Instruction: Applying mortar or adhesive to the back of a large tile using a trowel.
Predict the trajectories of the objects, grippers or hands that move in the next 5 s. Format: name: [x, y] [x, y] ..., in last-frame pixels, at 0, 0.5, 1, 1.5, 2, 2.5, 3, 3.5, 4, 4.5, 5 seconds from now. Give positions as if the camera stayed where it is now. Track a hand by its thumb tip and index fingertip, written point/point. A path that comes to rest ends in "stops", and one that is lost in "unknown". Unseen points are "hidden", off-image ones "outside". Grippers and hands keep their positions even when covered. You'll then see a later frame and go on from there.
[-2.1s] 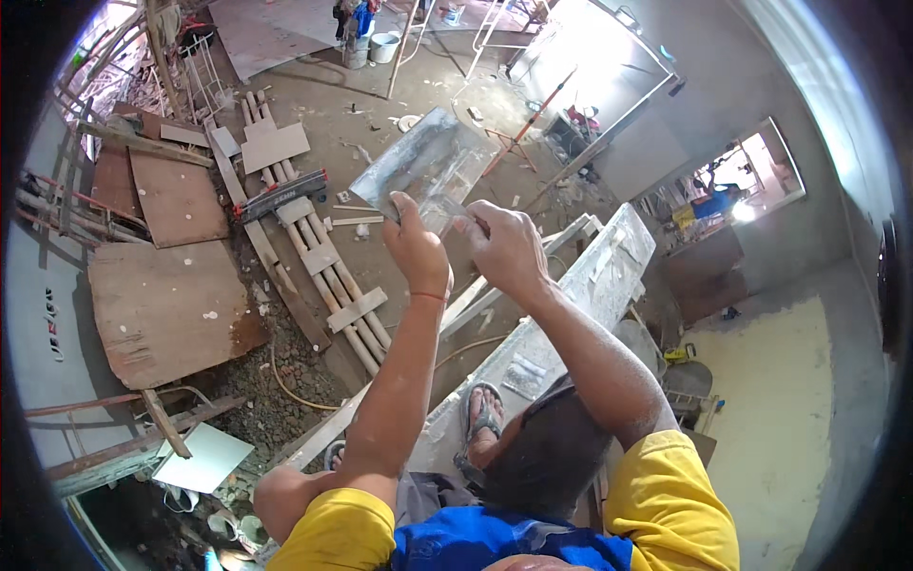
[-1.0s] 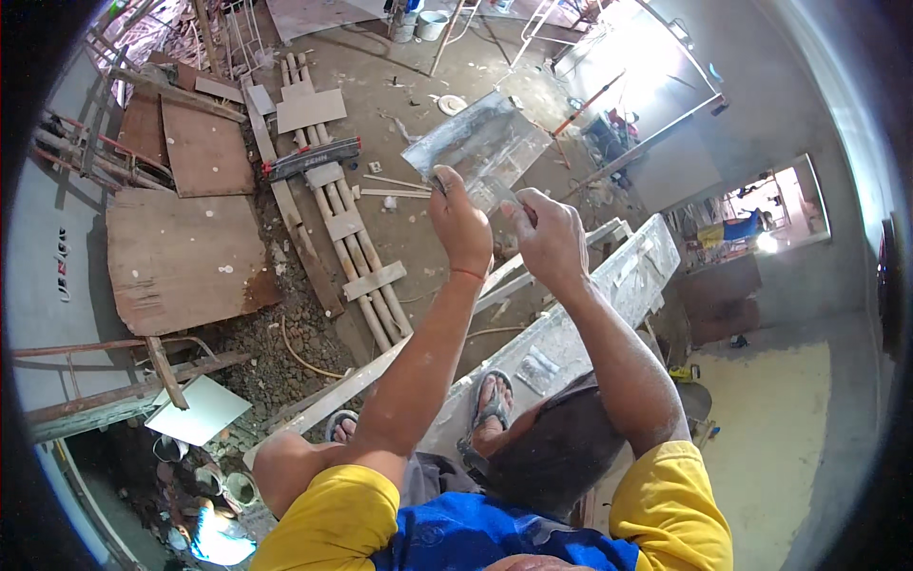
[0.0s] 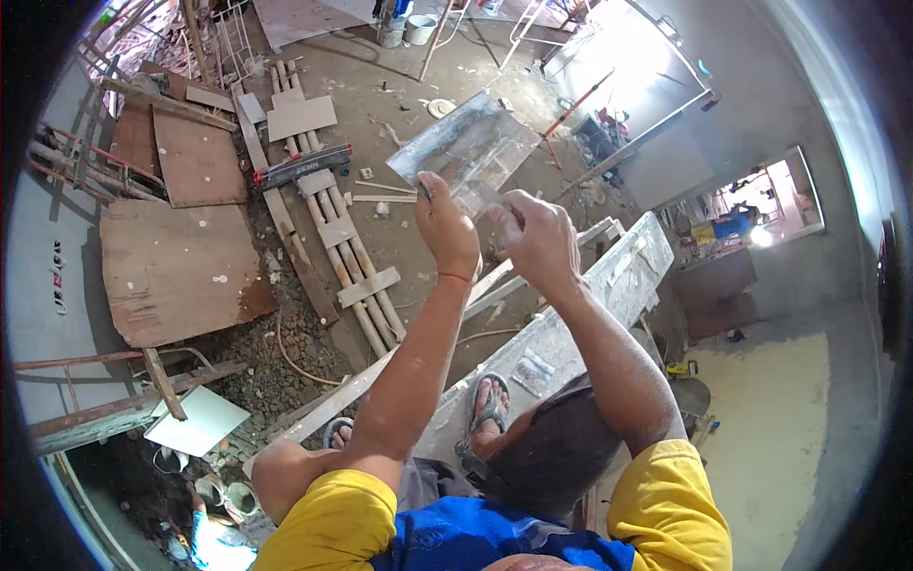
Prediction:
wide metal plastering blade: [465, 151] [463, 154] [460, 153] [456, 151] [465, 151] [462, 152] [473, 130] [503, 132] [518, 148] [512, 148] [506, 144]
narrow red-handled scraper: [508, 214] [505, 220] [496, 232] [507, 215] [525, 208] [526, 203] [536, 201] [542, 203] [557, 200] [542, 207] [544, 204]
left hand: [423, 171]/[454, 176] [416, 173]/[451, 175] [414, 174]/[449, 178] [410, 173]/[438, 170] [413, 170]/[447, 165] [412, 169]/[442, 167] [430, 161]/[447, 165] [477, 166]/[474, 154] [487, 171]/[478, 158] [484, 169]/[475, 155] [476, 165]/[465, 154]
right hand: [494, 207]/[500, 207] [495, 211]/[501, 210] [488, 221]/[490, 217] [496, 206]/[502, 207] [512, 194]/[522, 198] [510, 195]/[519, 197] [520, 189]/[528, 192] [533, 184]/[541, 182] [549, 183]/[557, 188] [538, 188]/[548, 193] [536, 186]/[545, 193]

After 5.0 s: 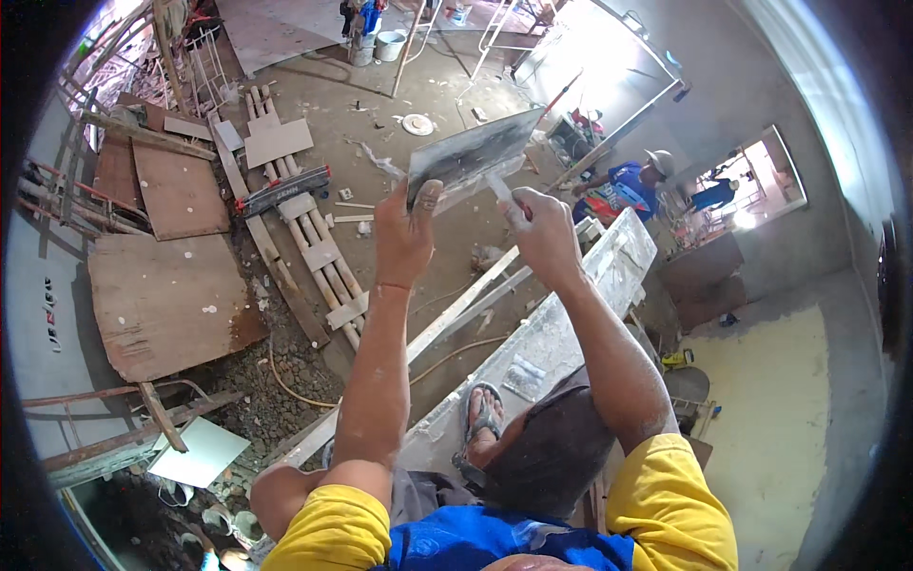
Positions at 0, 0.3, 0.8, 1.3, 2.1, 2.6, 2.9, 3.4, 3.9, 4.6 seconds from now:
narrow red-handled scraper: [516, 211] [515, 212] [507, 217] [532, 206] [526, 209] [520, 215] [515, 217] [520, 213] [518, 213] [503, 227]
right hand: [507, 195]/[517, 200] [508, 195]/[515, 197] [507, 196]/[512, 199] [522, 191]/[531, 192] [519, 192]/[530, 195] [507, 204]/[517, 205] [505, 204]/[514, 208] [506, 202]/[514, 203] [504, 203]/[512, 207] [495, 209]/[502, 211]

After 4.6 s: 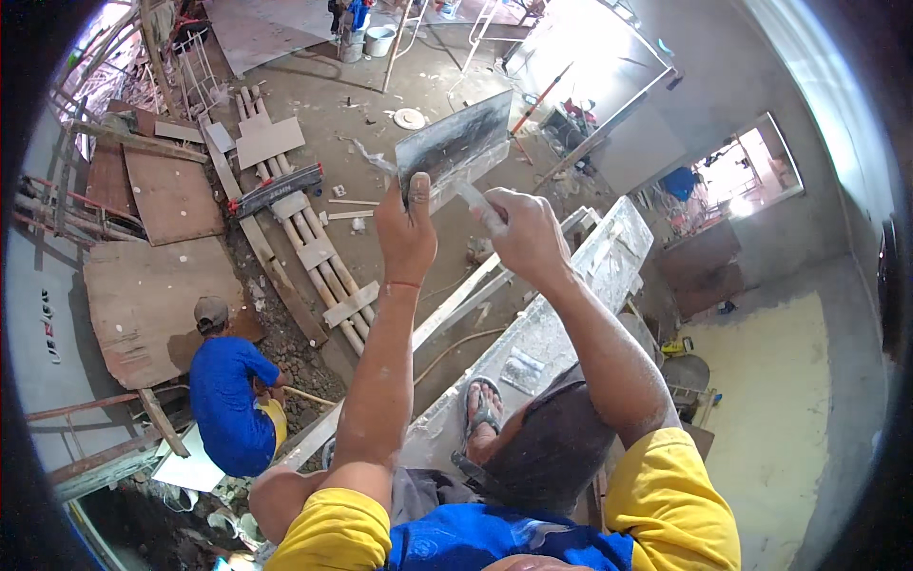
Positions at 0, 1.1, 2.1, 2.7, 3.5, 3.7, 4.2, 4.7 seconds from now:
narrow red-handled scraper: [494, 218] [505, 204] [474, 224] [485, 215] [486, 217] [473, 223] [470, 226] [527, 194]
left hand: [425, 169]/[422, 171] [410, 164]/[412, 168] [413, 174]/[415, 175] [425, 179]/[423, 174] [414, 174]/[415, 169] [404, 172]/[411, 183] [398, 170]/[408, 188] [413, 176]/[417, 183]
right hand: [485, 200]/[492, 202] [490, 188]/[500, 188] [466, 211]/[477, 213] [476, 207]/[486, 208] [470, 206]/[482, 207] [466, 212]/[474, 209] [463, 212]/[473, 210] [512, 175]/[520, 176]

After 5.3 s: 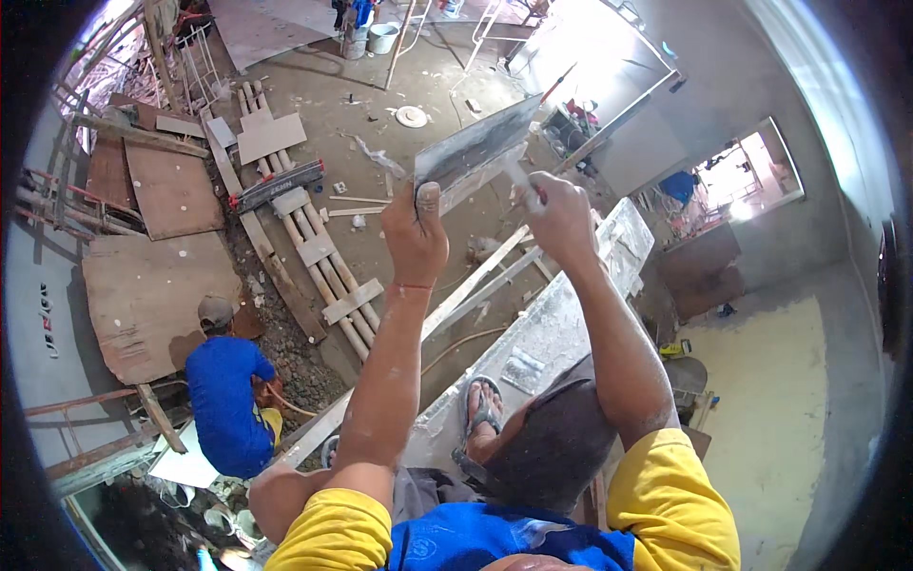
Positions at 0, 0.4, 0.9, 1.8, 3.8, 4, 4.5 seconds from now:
narrow red-handled scraper: [534, 197] [551, 189] [548, 189] [549, 191] [536, 192] [532, 194] [531, 202]
left hand: [434, 179]/[429, 180] [428, 174]/[428, 179] [417, 171]/[421, 179] [439, 177]/[435, 174] [410, 170]/[417, 193] [418, 172]/[419, 190] [422, 175]/[421, 178]

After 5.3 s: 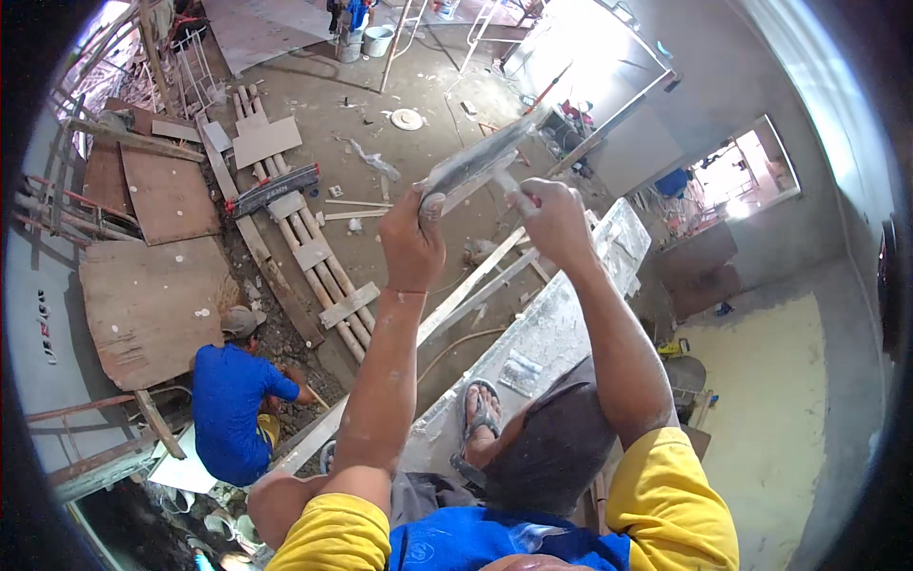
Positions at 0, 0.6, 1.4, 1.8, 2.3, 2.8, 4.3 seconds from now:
wide metal plastering blade: [475, 163] [468, 160] [460, 167] [440, 161] [403, 184] [394, 188] [393, 188]
narrow red-handled scraper: [526, 206] [517, 208] [553, 215] [543, 221] [515, 224] stops
left hand: [440, 190]/[434, 181] [428, 186]/[422, 185] [424, 173]/[416, 166] [462, 196]/[456, 170] [437, 182]/[410, 174] [433, 184]/[402, 176] [421, 183]/[400, 176]
right hand: [511, 193]/[517, 192] [503, 196]/[510, 194] [532, 167]/[540, 183] [522, 171]/[525, 192] [498, 186]/[510, 193] [492, 187]/[501, 192] [486, 193]/[495, 197]

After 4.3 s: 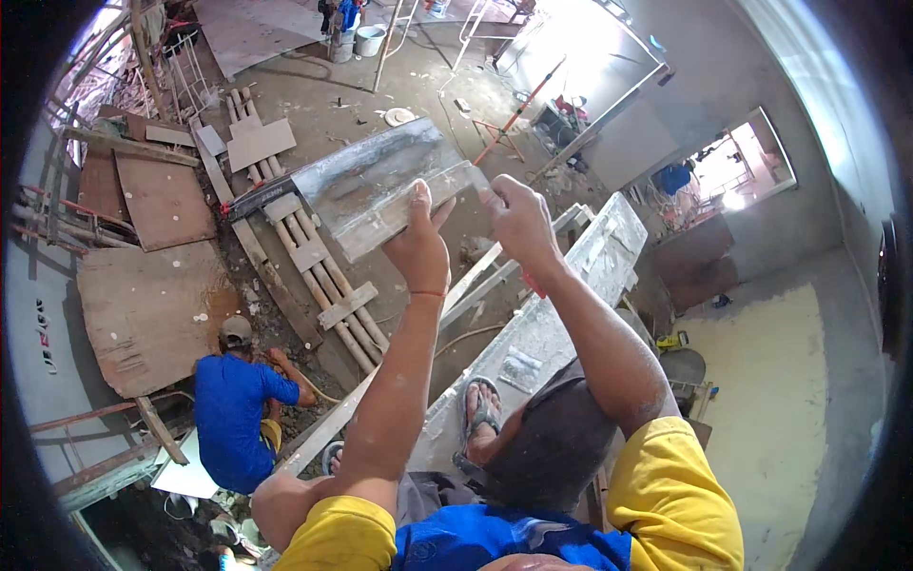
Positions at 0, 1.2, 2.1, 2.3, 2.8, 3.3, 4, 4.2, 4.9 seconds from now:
wide metal plastering blade: [385, 187] [377, 190] [375, 186] [373, 187] [391, 169] [459, 193] [439, 180] [451, 187] [457, 191]
narrow red-handled scraper: [502, 221] [490, 226] [503, 222] [491, 226] [523, 210] [533, 227] [520, 221] [529, 218] [529, 214]
left hand: [414, 181]/[392, 175] [415, 184]/[389, 174] [408, 181]/[389, 173] [404, 180]/[384, 173] [421, 180]/[407, 177] [442, 181]/[434, 179] [423, 176]/[411, 175] [434, 180]/[418, 173] [483, 218]/[458, 191]
right hand: [479, 189]/[488, 193] [474, 188]/[481, 191] [481, 185]/[492, 192] [474, 190]/[484, 196] [498, 168]/[512, 183] [494, 186]/[512, 185] [481, 189]/[514, 186] [485, 187]/[521, 185] [508, 169]/[515, 167]

